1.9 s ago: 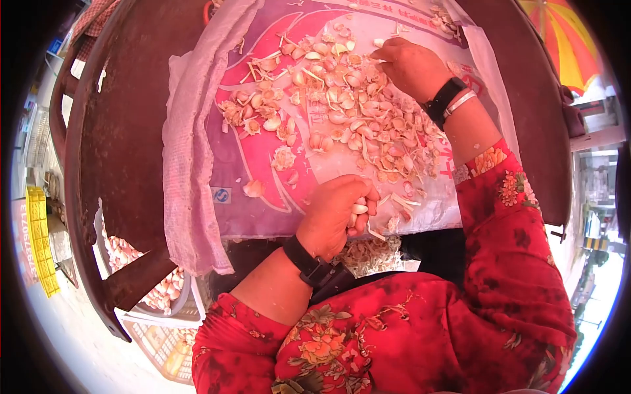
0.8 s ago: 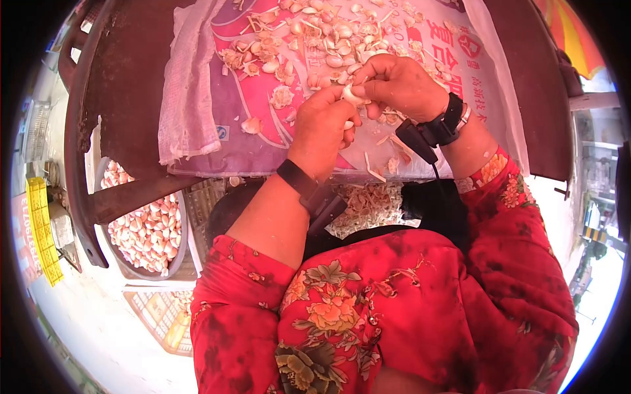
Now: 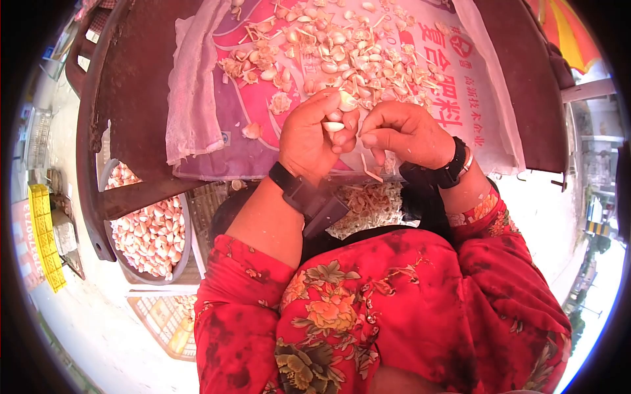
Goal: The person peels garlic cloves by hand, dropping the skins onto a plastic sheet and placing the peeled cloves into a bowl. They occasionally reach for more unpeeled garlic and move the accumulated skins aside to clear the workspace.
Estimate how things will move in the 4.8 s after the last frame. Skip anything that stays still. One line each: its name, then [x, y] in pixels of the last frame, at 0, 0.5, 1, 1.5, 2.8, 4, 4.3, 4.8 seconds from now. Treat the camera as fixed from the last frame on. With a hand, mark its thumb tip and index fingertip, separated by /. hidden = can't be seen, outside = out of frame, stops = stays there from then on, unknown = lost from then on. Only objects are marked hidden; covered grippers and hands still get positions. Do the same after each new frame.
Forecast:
pile of garlic cloves and skins: [345, 54] [345, 54] [312, 36] [340, 61] [353, 69] [343, 66] [352, 74] [352, 55]
handful of garlic cloves: [333, 125] [342, 139] [346, 186] [345, 166] [346, 148] [344, 137] [351, 149] [363, 157]
pale garlic clove: [347, 100] [360, 123] [376, 183] [370, 157] [359, 140] [358, 132] [361, 143] [368, 148]
left hand: [333, 91]/[337, 109] [348, 109]/[366, 110] [371, 173]/[387, 181] [362, 145]/[376, 151] [356, 120]/[364, 125] [349, 111]/[365, 119] [354, 121]/[367, 127] [369, 131]/[378, 139]
right hand: [371, 143]/[366, 139] [371, 111]/[365, 105] [306, 98]/[295, 79] [318, 43]/[309, 37] [358, 47]/[350, 42] [295, 6]/outside [314, 45]/[299, 37] [364, 94]/[366, 51]

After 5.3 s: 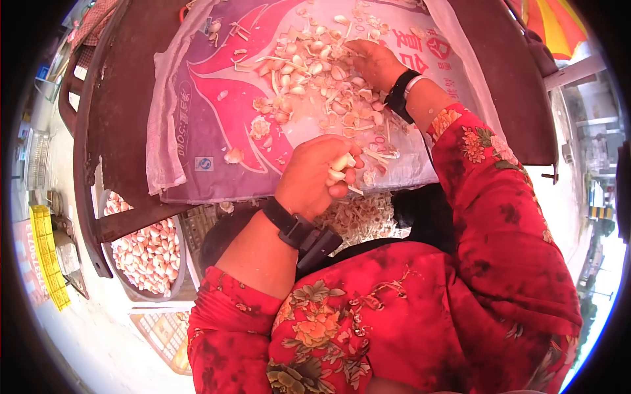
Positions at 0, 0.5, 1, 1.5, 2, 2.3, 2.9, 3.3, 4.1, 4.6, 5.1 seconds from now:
pile of garlic cloves and skins: [323, 74] [338, 77] stops
handful of garlic cloves: [338, 169] [345, 170] [344, 165] [357, 180] [330, 282] [189, 339] hidden hidden hidden hidden hidden
small pink garlic clove: hidden hidden hidden hidden hidden hidden [383, 109] [396, 110] [398, 204] [362, 200] hidden
left hand: [344, 145]/[353, 150] [352, 149]/[359, 152] [350, 141]/[357, 147] [351, 141]/[376, 160] [307, 242]/[349, 272] [165, 333]/[181, 332] [188, 322]/[192, 312] [269, 244]/[286, 229] [390, 220]/[379, 232] [366, 174]/[380, 197] [359, 171]/[366, 167]
right hand: [353, 63]/[343, 48] [399, 74]/[389, 64] [377, 62]/[374, 55] [383, 142]/[369, 133] [435, 144]/[420, 134] [437, 143]/[427, 136] [391, 112]/[387, 106] [398, 114]/[389, 113] [401, 210]/[398, 205] [410, 156]/[403, 153] [397, 88]/[396, 87]

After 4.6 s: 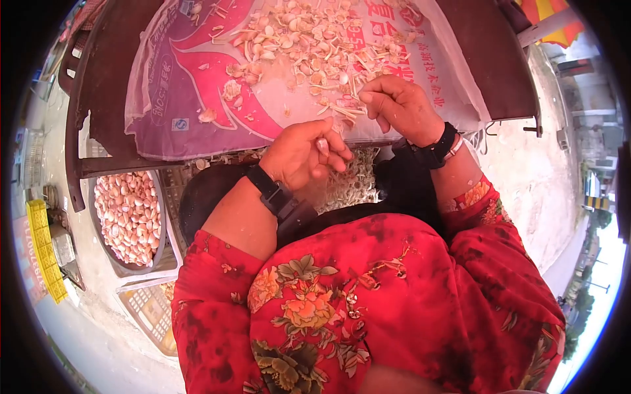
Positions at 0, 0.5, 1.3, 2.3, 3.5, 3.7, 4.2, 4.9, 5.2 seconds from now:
garlic piece with stem: hidden [368, 55] [341, 122] [332, 135] hidden hidden hidden hidden hidden
plump white garlic clove: hidden hidden hidden hidden [364, 64] [364, 65] [348, 92] [322, 114] [313, 122]
left hand: [325, 119]/[342, 143] [318, 117]/[326, 113] [339, 131]/[347, 131] [338, 143]/[340, 133] outside outside [397, 388]/[426, 379] [311, 113]/[325, 122] [306, 103]/[317, 115]
right hand: [368, 98]/[362, 98] [365, 50]/[365, 50] [340, 106]/[338, 108] [341, 135]/[336, 141] [368, 64]/[363, 57] [368, 63]/[361, 58] [364, 88]/[344, 77] [349, 67]/[346, 62] [344, 62]/[344, 63]

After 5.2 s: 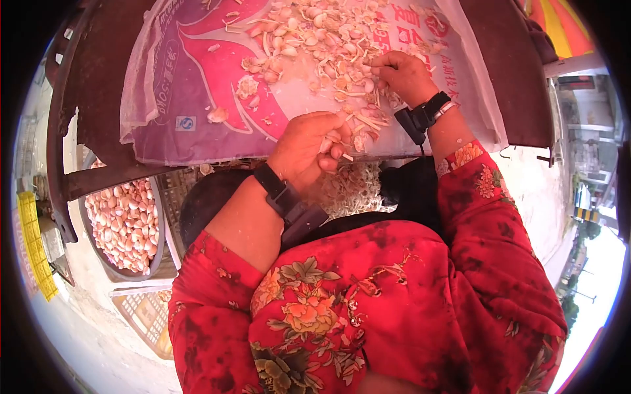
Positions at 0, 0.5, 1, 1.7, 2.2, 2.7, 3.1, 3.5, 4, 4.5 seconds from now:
plump white garlic clove: [348, 138] [330, 145] [334, 142] [329, 141] [327, 142] [308, 160] [129, 239] hidden hidden hidden
pink garlic clove: [376, 69] [348, 128] [346, 130] [345, 132] [342, 132] [323, 146] [135, 229] hidden hidden hidden
white garlic clove: hidden hidden hidden hidden [367, 86] [361, 121] [349, 152] [344, 174] [356, 178] hidden
left hand: [339, 114]/[349, 128] [340, 113]/[346, 134] [340, 117]/[346, 130] [343, 115]/[355, 123] [343, 118]/[350, 125] [316, 131]/[333, 136] [115, 224]/[120, 219] [111, 238]/[120, 213] [348, 173]/[354, 174] [488, 392]/[496, 387]
right hand: [374, 70]/[373, 70] [351, 132]/[350, 130] [349, 130]/[350, 131] [392, 89]/[390, 86] [369, 90]/[368, 82] [374, 113]/[367, 111] [359, 143]/[353, 137] [356, 165]/[352, 160] [366, 176]/[369, 175] [399, 106]/[400, 94]

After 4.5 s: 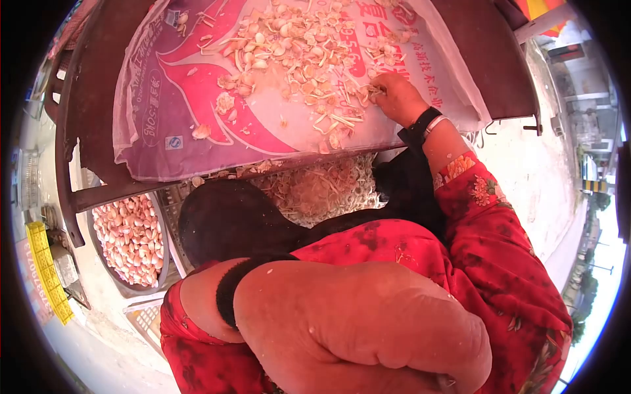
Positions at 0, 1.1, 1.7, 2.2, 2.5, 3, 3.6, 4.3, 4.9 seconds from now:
white garlic clove: hidden [307, 155] [301, 158] [297, 161] [293, 145] [291, 139] [312, 138] [286, 137] [286, 135]
pair of garlic cloves: [374, 92] [346, 88] [319, 121] [327, 116] [304, 133] [302, 128] [300, 127] stops
left hand: [435, 392]/[457, 387] [318, 120]/[329, 137] [321, 122]/[326, 138] [313, 126]/[324, 144] [299, 110]/[316, 124] [302, 110]/[314, 119] [319, 115]/[325, 123] [296, 102]/[305, 112] [298, 107]/[309, 110]
right hand: [372, 99]/[372, 87] [353, 91]/[338, 75] [319, 107]/[318, 111] [328, 101]/[317, 109] [354, 68]/[349, 65] [374, 52]/[379, 54] [327, 128]/[324, 125] [338, 67]/[337, 61] [347, 53]/[342, 48]

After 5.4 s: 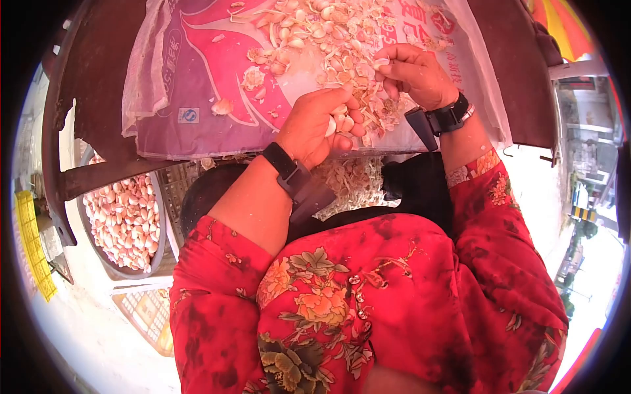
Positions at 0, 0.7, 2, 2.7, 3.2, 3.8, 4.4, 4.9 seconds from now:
small pale garlic clove: [381, 64] [374, 92] hidden hidden hidden hidden hidden hidden
white garlic clove: hidden hidden [388, 65] [384, 107] [306, 117] [314, 111] [311, 109] [322, 116]
pinkish white garlic clove: hidden hidden hidden hidden hidden hidden [337, 68] [347, 94]
left hand: [347, 89]/[355, 105] [334, 88]/[348, 107] [88, 240]/[91, 224] [363, 104]/[375, 121] [304, 88]/[318, 105] [317, 87]/[326, 97] [315, 85]/[323, 95] [322, 83]/[333, 103]
right hand: [386, 67]/[377, 63] [383, 85]/[372, 94] [392, 69]/[391, 65] [398, 105]/[380, 87] [342, 74]/[346, 49] [390, 78]/[388, 68] [338, 73]/[337, 65] [361, 84]/[338, 86]

